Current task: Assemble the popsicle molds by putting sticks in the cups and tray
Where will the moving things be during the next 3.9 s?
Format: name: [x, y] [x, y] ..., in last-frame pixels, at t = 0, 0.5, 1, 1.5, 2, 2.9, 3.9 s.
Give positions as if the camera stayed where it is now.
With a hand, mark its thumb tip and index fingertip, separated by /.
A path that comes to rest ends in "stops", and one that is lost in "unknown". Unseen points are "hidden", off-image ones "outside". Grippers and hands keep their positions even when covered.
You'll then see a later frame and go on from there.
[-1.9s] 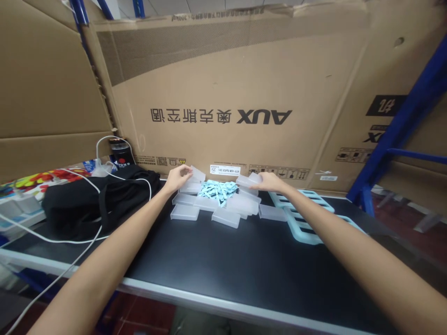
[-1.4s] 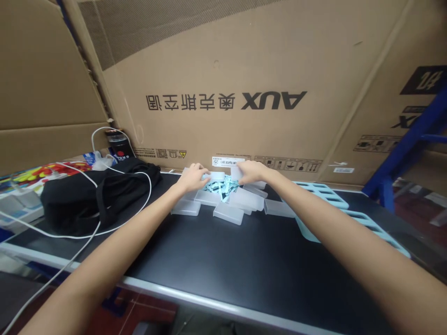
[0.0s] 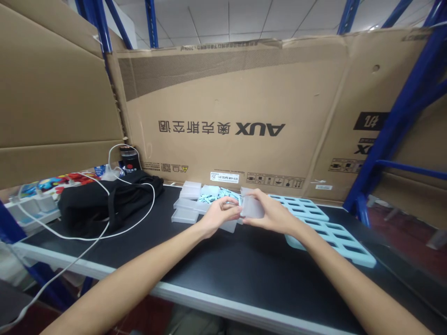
translucent popsicle cup: [252, 207] [250, 212] [258, 205] [265, 202] [260, 198] [279, 188] [277, 193]
light blue mold lid: [240, 210] [243, 211] [251, 204] [258, 201] [252, 196] [283, 178] [278, 187]
light blue popsicle stick: hidden hidden hidden hidden [241, 188] [284, 172] [281, 181]
left hand: [243, 209]/[238, 204] [247, 216]/[241, 209] [234, 190]/[237, 189] [228, 189]/[229, 190] [249, 192]/[248, 194] [251, 192]/[251, 186] [221, 197]/[217, 189]
right hand: [245, 221]/[246, 197] [243, 219]/[240, 196] [249, 212]/[249, 195] [257, 208]/[259, 192] [255, 204]/[257, 187] [274, 179]/[281, 175] [269, 186]/[278, 182]

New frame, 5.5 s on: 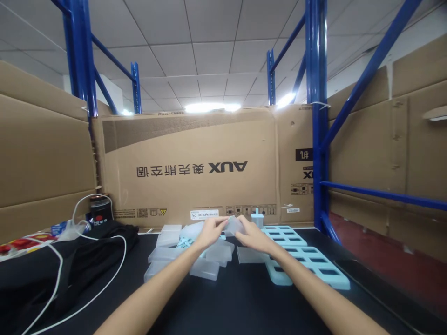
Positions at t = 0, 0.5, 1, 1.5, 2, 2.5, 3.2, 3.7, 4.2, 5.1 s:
translucent popsicle cup: [234, 226] [230, 227] [208, 217] [223, 292] [221, 289] [219, 275] [224, 273] stops
light blue mold lid: [226, 221] [223, 223] [204, 205] [237, 291] [236, 286] [224, 257] stops
light blue popsicle stick: hidden hidden hidden hidden [201, 234] [215, 216] [214, 221] [212, 219] [214, 224] [223, 240]
left hand: [228, 220]/[232, 218] [226, 224]/[229, 218] [207, 216]/[205, 206] [233, 303]/[236, 293] [236, 301]/[238, 280] [226, 271]/[225, 255] [226, 268]/[224, 256] [226, 269]/[224, 257] [226, 270]/[225, 257] [226, 273]/[216, 251]
right hand: [238, 233]/[236, 227] [230, 230]/[229, 217] [225, 217]/[222, 211] [211, 232]/[208, 232] [203, 237]/[204, 236] [217, 207]/[219, 209] [215, 209]/[216, 210] [207, 229]/[211, 220] unknown

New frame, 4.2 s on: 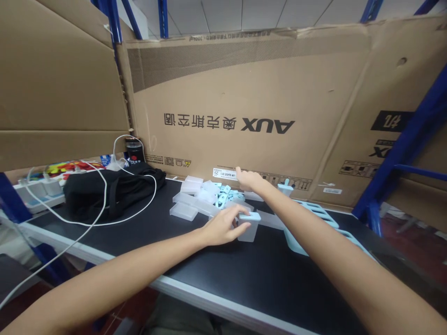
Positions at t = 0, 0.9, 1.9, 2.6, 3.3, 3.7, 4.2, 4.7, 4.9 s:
translucent popsicle cup: [248, 230] [248, 230] [302, 195] stops
translucent popsicle cup: [253, 195] [253, 195] [253, 195] [253, 195] [262, 182] [270, 194] [271, 194] [275, 196] [276, 193]
light blue mold lid: [250, 216] [250, 215] [303, 188] stops
light blue mold lid: hidden hidden hidden hidden [241, 194] [242, 192] [263, 184] [267, 185] [269, 180]
light blue popsicle stick: [240, 184] [253, 200] [308, 185] stops
left hand: [249, 226]/[249, 215] [248, 229]/[240, 208] [246, 228]/[249, 220] [229, 193]/[236, 195] [233, 196]/[235, 196] [235, 196]/[240, 191] [262, 184]/[264, 185] [267, 187]/[267, 185] [266, 185]/[265, 183]

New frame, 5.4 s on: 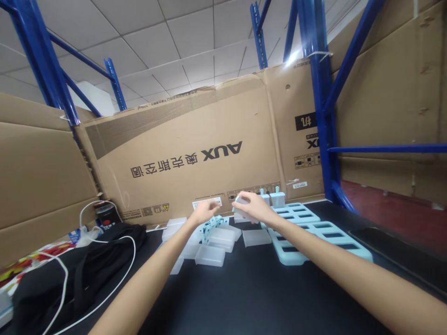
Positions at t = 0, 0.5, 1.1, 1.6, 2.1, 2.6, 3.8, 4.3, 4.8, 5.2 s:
translucent popsicle cup: [243, 207] [254, 211] [247, 217] [251, 215] [250, 220] [232, 232] [289, 197] stops
light blue mold lid: [238, 199] [247, 207] [240, 214] [245, 211] [243, 214] [226, 227] [290, 188] [288, 188] [290, 188] [291, 190]
light blue popsicle stick: hidden hidden [204, 237] [206, 214] [201, 198] [208, 213] [289, 183] [287, 183] [289, 183] [290, 185]
left hand: [219, 207]/[220, 209] [216, 217]/[217, 213] [197, 241]/[204, 239] [204, 218]/[203, 218] [205, 200]/[204, 202] [219, 208]/[220, 209] [215, 251]/[215, 242] [206, 267]/[207, 257] [210, 267]/[210, 256] [212, 264]/[212, 252]
right hand: [234, 204]/[238, 206] [245, 213]/[248, 213] [240, 220]/[245, 220] [243, 217]/[244, 216] [244, 223]/[242, 218] [230, 230]/[231, 224] [290, 192]/[290, 188] [291, 192]/[289, 190] [295, 191]/[292, 189] [297, 193]/[294, 190]

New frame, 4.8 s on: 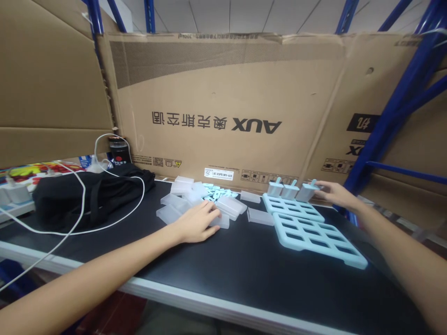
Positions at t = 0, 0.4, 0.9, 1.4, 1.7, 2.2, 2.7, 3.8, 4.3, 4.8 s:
translucent popsicle cup: [261, 217] [261, 217] [261, 217] [254, 214] [259, 205] [257, 208] [260, 195] [267, 195] stops
light blue mold lid: hidden hidden hidden hidden hidden [239, 195] [258, 188] [266, 193] [270, 196] [269, 196]
left hand: [219, 228]/[220, 219] [221, 227]/[221, 217] [227, 228]/[222, 217] [224, 192]/[225, 190] [230, 193]/[225, 192] [232, 196]/[230, 194] [254, 185]/[253, 184] [230, 189]/[227, 189] [218, 197]/[221, 196] [212, 204]/[212, 201]
right hand: [313, 190]/[310, 187] [314, 193]/[310, 189] [318, 195]/[310, 187] [253, 221]/[249, 207] [256, 213]/[255, 197] [254, 215]/[253, 200] [256, 200]/[259, 186] [256, 197]/[263, 184] [259, 200]/[265, 188] [257, 201]/[263, 188]

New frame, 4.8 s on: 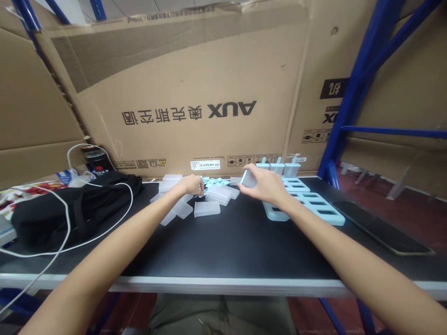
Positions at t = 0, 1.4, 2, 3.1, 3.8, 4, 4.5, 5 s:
translucent popsicle cup: [249, 180] [259, 177] [298, 173] [293, 174] stops
translucent popsicle cup: [207, 208] [207, 208] [207, 208] [218, 227] [221, 223] [220, 220] [209, 192] [204, 194]
light blue mold lid: [244, 177] [254, 169] [298, 167] stops
light blue mold lid: hidden hidden hidden hidden hidden [207, 177] [213, 181] [202, 190]
light blue popsicle stick: [202, 188] [245, 171] [298, 160] stops
left hand: [202, 195]/[203, 192] [240, 172]/[237, 168] [210, 220]/[213, 208] [220, 241]/[231, 216] [230, 242]/[234, 212] [231, 238]/[231, 210] [217, 194]/[207, 177] [212, 193]/[209, 181]
right hand: [241, 184]/[246, 171] [250, 174]/[256, 159] [292, 168]/[302, 166] [214, 183]/[212, 181] [207, 188]/[211, 184] [207, 183]/[210, 180] [214, 182]/[215, 181] [211, 198]/[201, 194]

